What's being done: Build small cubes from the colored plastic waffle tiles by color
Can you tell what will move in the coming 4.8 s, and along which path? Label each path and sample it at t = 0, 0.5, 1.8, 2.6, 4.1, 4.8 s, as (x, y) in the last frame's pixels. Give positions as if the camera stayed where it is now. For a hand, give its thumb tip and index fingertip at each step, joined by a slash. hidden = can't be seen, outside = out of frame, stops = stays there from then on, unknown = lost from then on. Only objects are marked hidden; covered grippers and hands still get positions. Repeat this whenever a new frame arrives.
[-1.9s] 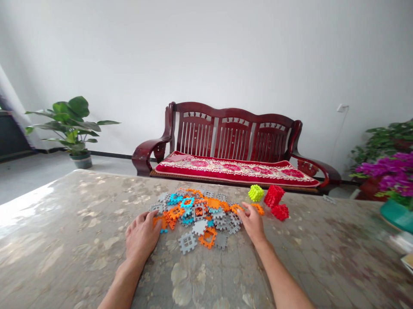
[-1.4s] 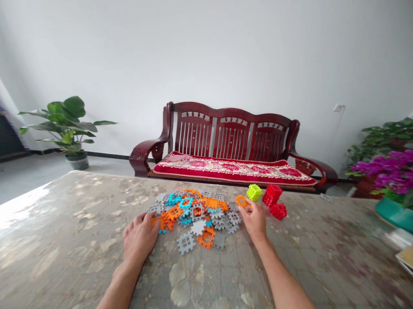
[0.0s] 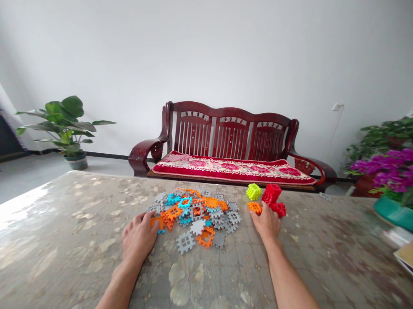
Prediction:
orange open-center waffle tile: (222, 205) (222, 205) (237, 210) (236, 210) (256, 207) (255, 207)
right hand: (254, 211)/(263, 202) (249, 207)/(249, 200) (243, 206)/(239, 204) (235, 215)/(235, 201) (253, 210)/(261, 202) (253, 210)/(259, 201)

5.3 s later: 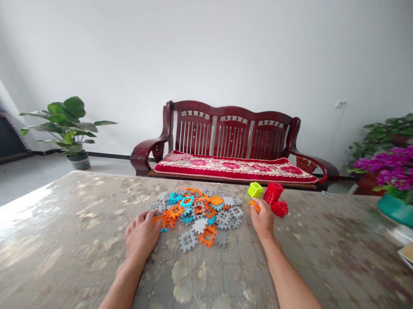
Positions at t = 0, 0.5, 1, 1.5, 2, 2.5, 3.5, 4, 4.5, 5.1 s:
right hand: (253, 206)/(251, 199) (242, 210)/(238, 205) (233, 214)/(230, 208) (237, 210)/(233, 212) (254, 207)/(262, 197) (258, 213)/(266, 201) (263, 210)/(261, 200) (268, 205)/(267, 199) (261, 205)/(261, 199) (254, 209)/(258, 199)

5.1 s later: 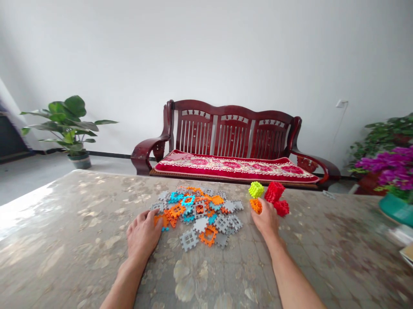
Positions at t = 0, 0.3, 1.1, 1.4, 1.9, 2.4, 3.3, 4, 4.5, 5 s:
right hand: (255, 208)/(259, 199) (256, 204)/(260, 197) (256, 206)/(259, 199) (258, 204)/(262, 196) (254, 207)/(260, 196) (258, 210)/(262, 199) (249, 201)/(258, 191) (252, 206)/(259, 197) (257, 207)/(266, 199) (258, 208)/(266, 199)

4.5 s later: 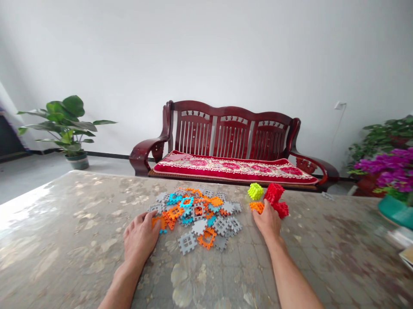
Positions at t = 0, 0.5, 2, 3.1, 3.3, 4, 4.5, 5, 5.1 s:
solid orange waffle tile: (216, 202) (216, 202) (216, 202) (216, 202) (216, 202) (216, 202) (217, 206) (247, 201) (255, 202)
right hand: (257, 209)/(266, 200) (258, 209)/(265, 201) (260, 212)/(267, 202) (265, 212)/(266, 200) (257, 209)/(252, 200) (225, 209)/(221, 202) (221, 210)/(219, 210) (254, 197)/(252, 198) (263, 198)/(262, 198)

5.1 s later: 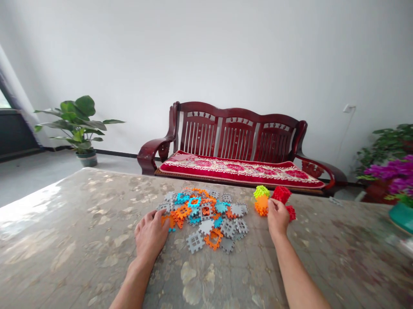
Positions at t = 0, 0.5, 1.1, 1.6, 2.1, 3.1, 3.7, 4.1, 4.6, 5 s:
orange cutout waffle tile: hidden hidden hidden hidden hidden (213, 206) (235, 211) (237, 211) (264, 206) (264, 206)
right hand: (270, 201)/(268, 200) (272, 203)/(272, 202) (272, 206)/(271, 203) (270, 204)/(268, 202) (233, 204)/(228, 203) (217, 202)/(215, 202) (247, 218)/(244, 208) (239, 216)/(240, 206) (267, 209)/(274, 202) (266, 209)/(275, 203)

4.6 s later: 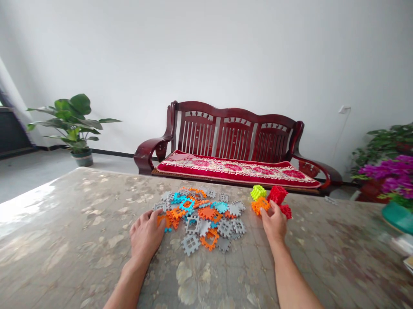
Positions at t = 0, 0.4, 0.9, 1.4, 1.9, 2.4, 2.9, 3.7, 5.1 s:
left hand: (161, 218)/(162, 211) (161, 219)/(162, 211) (161, 219)/(162, 211) (161, 218)/(161, 212) (161, 218)/(161, 211) (162, 218)/(163, 211) (170, 220)/(168, 211) stops
right hand: (263, 208)/(270, 202) (262, 208)/(271, 202) (262, 209)/(270, 203) (261, 208)/(270, 203) (252, 208)/(249, 202) (240, 213)/(236, 208) (239, 214)/(235, 209) (217, 221)/(215, 216) (243, 210)/(245, 200)

